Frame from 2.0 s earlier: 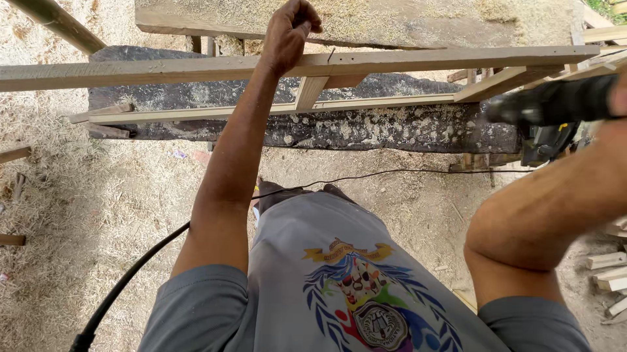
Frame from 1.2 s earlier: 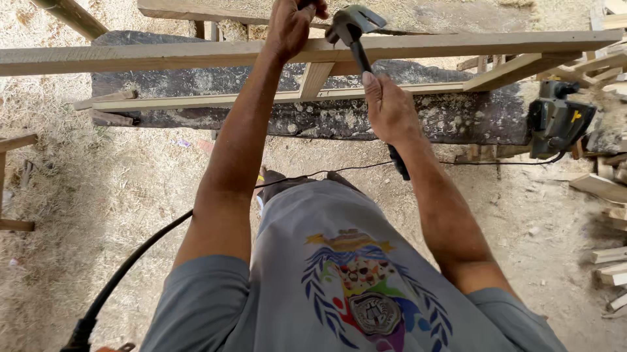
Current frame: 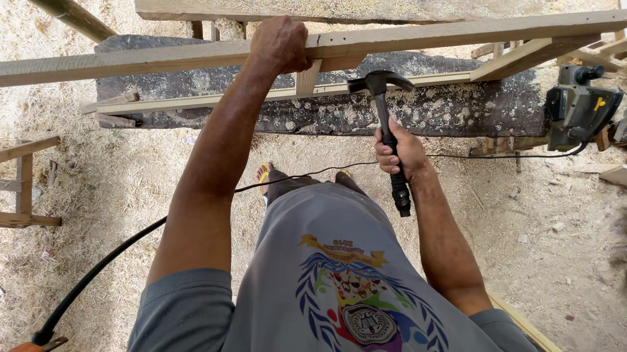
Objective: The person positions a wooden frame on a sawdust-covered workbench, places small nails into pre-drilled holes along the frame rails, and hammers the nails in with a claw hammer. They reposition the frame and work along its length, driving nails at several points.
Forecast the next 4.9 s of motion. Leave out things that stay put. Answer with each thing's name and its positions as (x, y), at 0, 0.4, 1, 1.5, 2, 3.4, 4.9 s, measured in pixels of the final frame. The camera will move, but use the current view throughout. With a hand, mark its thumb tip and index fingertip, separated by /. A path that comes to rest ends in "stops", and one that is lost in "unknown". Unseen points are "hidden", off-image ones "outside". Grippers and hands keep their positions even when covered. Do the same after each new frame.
black claw hammer: (385, 125) (402, 99) (411, 96) (386, 117) (377, 76) (385, 38) (364, 63)
left hand: (309, 64)/(293, 53) (309, 60)/(294, 52) (309, 58)/(302, 45) (309, 61)/(303, 45) (312, 60)/(303, 44) (306, 60)/(296, 52) (302, 48)/(297, 43)
right hand: (398, 115)/(381, 137) (412, 78)/(396, 99) (417, 78)/(403, 99) (391, 112)/(385, 136) (375, 75)/(376, 98) (392, 54)/(386, 81) (379, 67)/(376, 89)

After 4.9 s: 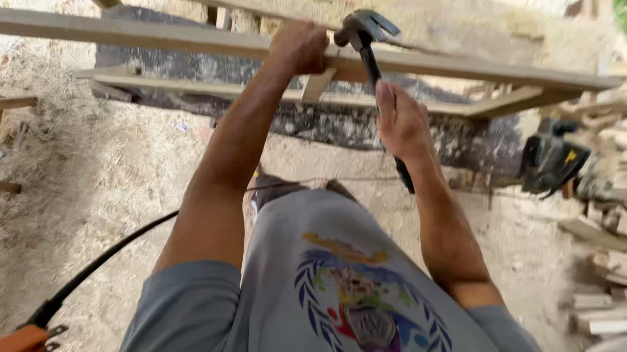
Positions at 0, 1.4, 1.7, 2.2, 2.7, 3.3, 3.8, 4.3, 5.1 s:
black claw hammer: (377, 83) (379, 113) (386, 143) (399, 128) (402, 125) (360, 133) (357, 129) (368, 133) (356, 130)
left hand: (316, 57)/(312, 51) (318, 67)/(310, 56) (318, 69)/(311, 55) (325, 72)/(314, 61) (320, 65)/(317, 59) stops
right hand: (392, 90)/(384, 108) (389, 109)/(374, 135) (396, 128)/(381, 148) (413, 109)/(395, 128) (412, 107)/(396, 127) (366, 121)/(354, 141) (368, 115)/(352, 136) (371, 115)/(354, 136) (362, 114)/(348, 138)

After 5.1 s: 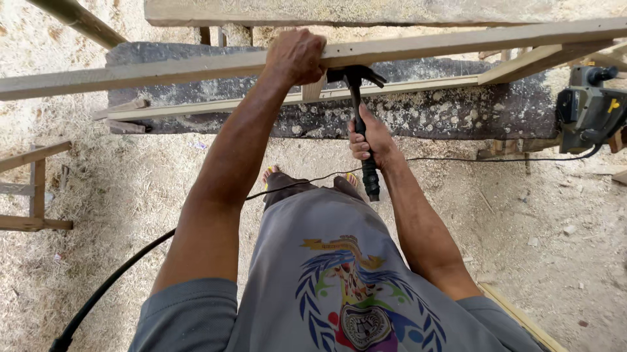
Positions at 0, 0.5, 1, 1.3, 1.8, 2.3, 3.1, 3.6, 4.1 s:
black claw hammer: (360, 122) (416, 108) (403, 114) (386, 106) (367, 84) (366, 80) (412, 12) (452, 76) (372, 29)
small nail: hidden hidden hidden hidden (296, 16) (298, 13) (314, 44) (316, 42) (316, 36)
left hand: (318, 63)/(310, 58) (316, 63)/(308, 57) (314, 54)/(310, 46) (293, 7)/outside (300, 15)/outside (301, 19)/(302, 20) (313, 31)/(316, 30) (316, 28)/(320, 30) (314, 22)/(320, 23)
right hand: (363, 105)/(353, 131) (421, 86)/(404, 109) (410, 98)/(394, 122) (390, 106)/(384, 131) (360, 86)/(369, 107) (362, 81)/(367, 107) (402, 39)/(398, 61) outside/(445, 34) (377, 43)/(378, 69)

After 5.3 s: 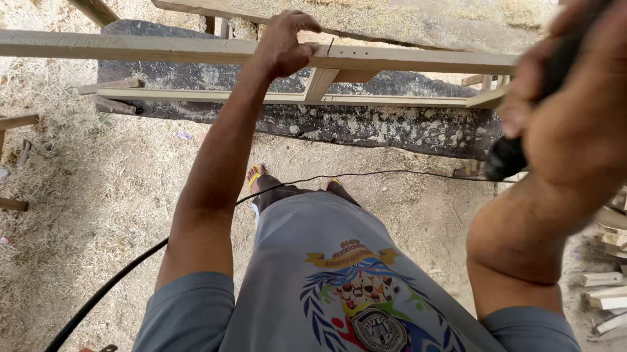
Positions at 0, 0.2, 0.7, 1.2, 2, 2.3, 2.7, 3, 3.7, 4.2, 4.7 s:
black claw hammer: (558, 64) (505, 52) (520, 119) (461, 50) (375, 74) (582, 72) (516, 26) (369, 81) (414, 44) (366, 83) (459, 104)
left hand: (319, 45)/(321, 32) (312, 75)/(290, 55) (307, 73)/(283, 57) (319, 79)/(297, 54) (314, 63)/(301, 48) (318, 64)/(301, 52) (314, 54)/(301, 45) (315, 68)/(300, 63) (312, 57)/(299, 55) (299, 56)/(300, 54) (403, 84)/(407, 36)
right hand: (568, 80)/(506, 90) (476, 57)/(434, 80) outside/(525, 74) (458, 64)/(425, 81) (380, 67)/(378, 82) outside/(580, 67) (529, 50)/(480, 47) (368, 90)/(368, 108) (414, 57)/(407, 89) (364, 86)/(367, 110) (457, 109)/(445, 132)

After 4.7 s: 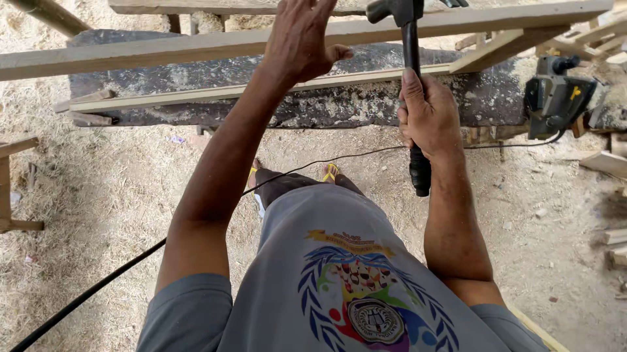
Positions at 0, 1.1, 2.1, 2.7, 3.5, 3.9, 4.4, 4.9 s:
black claw hammer: (412, 70) outside outside outside outside outside (451, 266) (391, 146)
metal nail punch: hidden hidden hidden hidden outside outside (392, 152) (294, 74)
left hand: (361, 57)/(354, 3) outside outside outside outside outside (400, 165)/(398, 165) (305, 76)/(305, 79)
right hand: (410, 76)/(404, 102) outside outside outside outside outside (457, 274)/(438, 270) (395, 153)/(387, 155)

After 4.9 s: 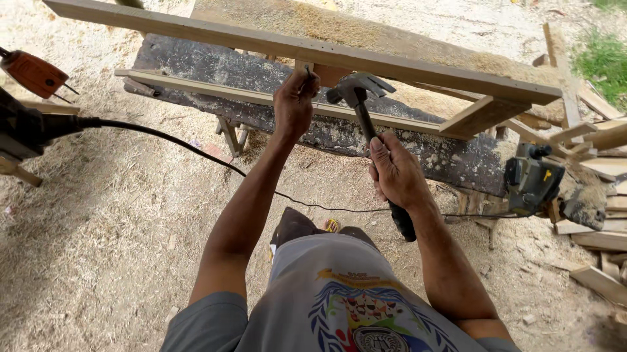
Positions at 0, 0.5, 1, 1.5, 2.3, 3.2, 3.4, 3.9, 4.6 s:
black claw hammer: (372, 140) (363, 58) (353, 24) (351, 26) (357, 22) outside (344, 43) (343, 78) (347, 76)
metal nail punch: (308, 74) (321, 38) (318, 36) (320, 40) (321, 39) (321, 38) (315, 42) (307, 35) (311, 31)
left hand: (316, 78)/(315, 82) (321, 40)/(322, 41) (320, 43)/(320, 36) (320, 45)/(323, 41) (322, 41)/(321, 40) (322, 43)/(321, 41) (322, 41)/(321, 39) (317, 39)/(318, 44) (311, 35)/(312, 40)
right hand: (374, 142)/(368, 152) (364, 58)/(358, 76) (352, 25)/(351, 49) (350, 30)/(351, 51) (372, 23)/(369, 49) outside/(382, 5) (341, 40)/(347, 64) (337, 72)/(347, 92) (342, 69)/(350, 92)

